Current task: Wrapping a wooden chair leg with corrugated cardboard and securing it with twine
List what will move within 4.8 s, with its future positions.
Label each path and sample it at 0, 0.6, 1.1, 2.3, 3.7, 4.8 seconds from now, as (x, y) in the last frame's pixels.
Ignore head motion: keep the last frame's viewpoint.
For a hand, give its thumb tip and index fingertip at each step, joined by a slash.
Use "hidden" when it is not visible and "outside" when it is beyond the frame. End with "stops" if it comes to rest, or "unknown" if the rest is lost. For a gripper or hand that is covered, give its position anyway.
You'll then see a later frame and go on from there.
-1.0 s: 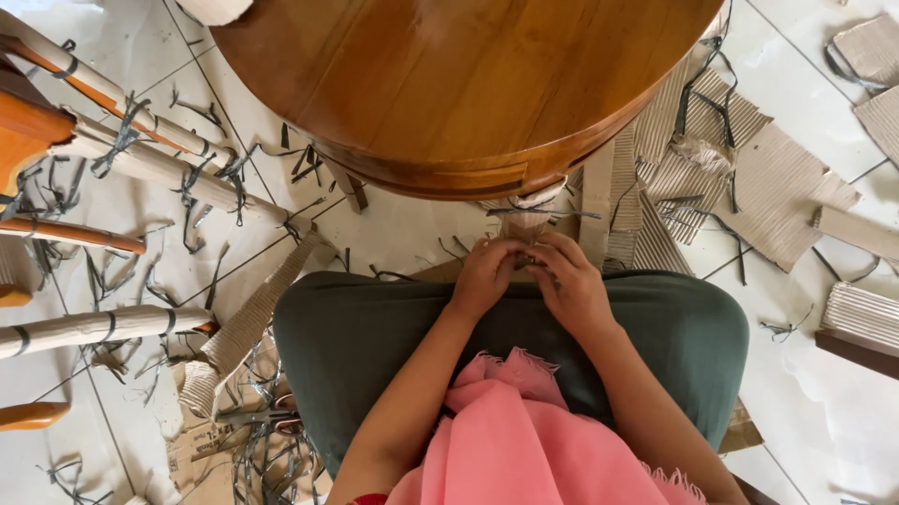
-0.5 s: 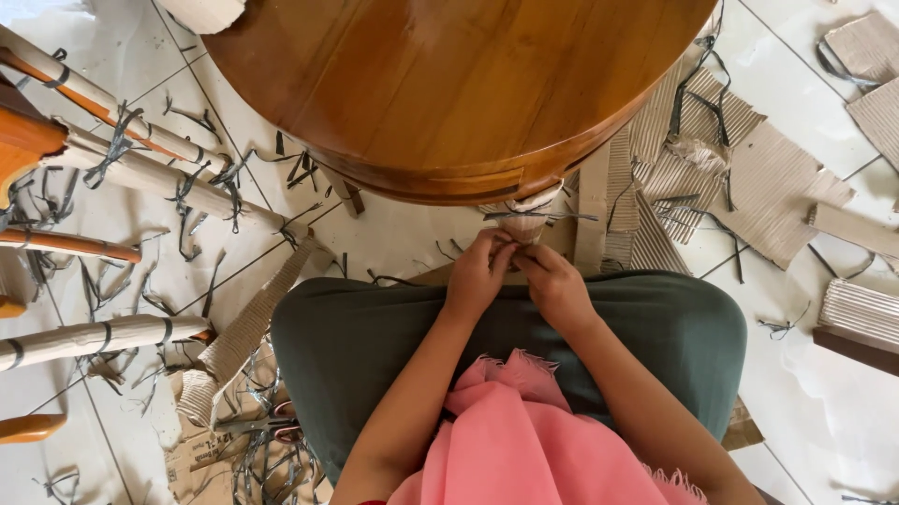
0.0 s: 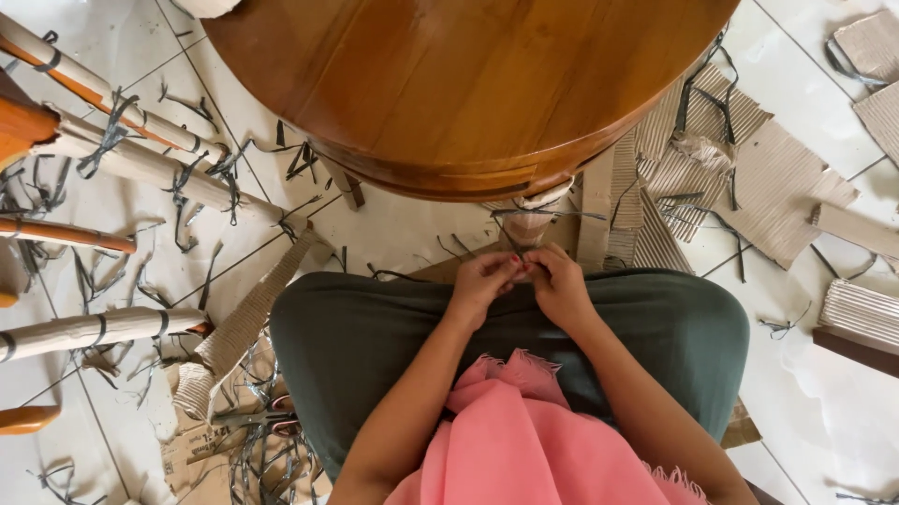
dark gray twine piece: (521, 262) (517, 264) (523, 243) (539, 207) (527, 224) (524, 212)
left hand: (518, 259)/(515, 257) (512, 260)/(514, 265) (467, 234)/(474, 239) (494, 197)/(498, 211) (525, 213)/(525, 208) (521, 213)/(520, 214)
right hand: (527, 262)/(523, 265) (524, 265)/(522, 258) (563, 234)/(559, 242) (581, 199)/(577, 198) (528, 252)/(512, 247) (535, 220)/(532, 217)

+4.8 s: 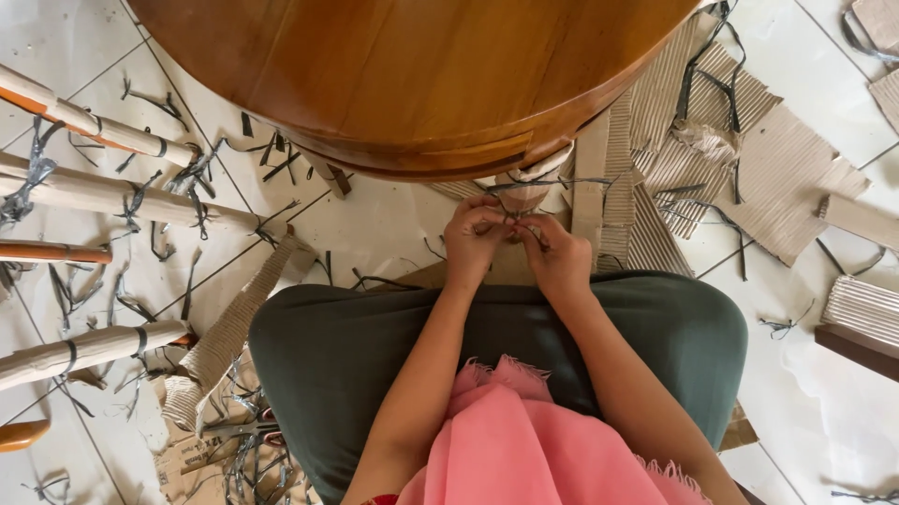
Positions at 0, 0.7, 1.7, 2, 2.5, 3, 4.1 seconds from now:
left hand: (510, 218)/(508, 220) (501, 211)/(500, 218) (517, 214)/(497, 229) (518, 214)/(497, 232) (501, 234)/(499, 236) (497, 219)/(500, 223) (480, 208)/(481, 212)
right hand: (524, 226)/(521, 223) (527, 224)/(524, 223) (522, 229)/(527, 227) (516, 228)/(520, 225) (518, 227)/(510, 225) (518, 224)/(523, 217) (548, 209)/(556, 221)

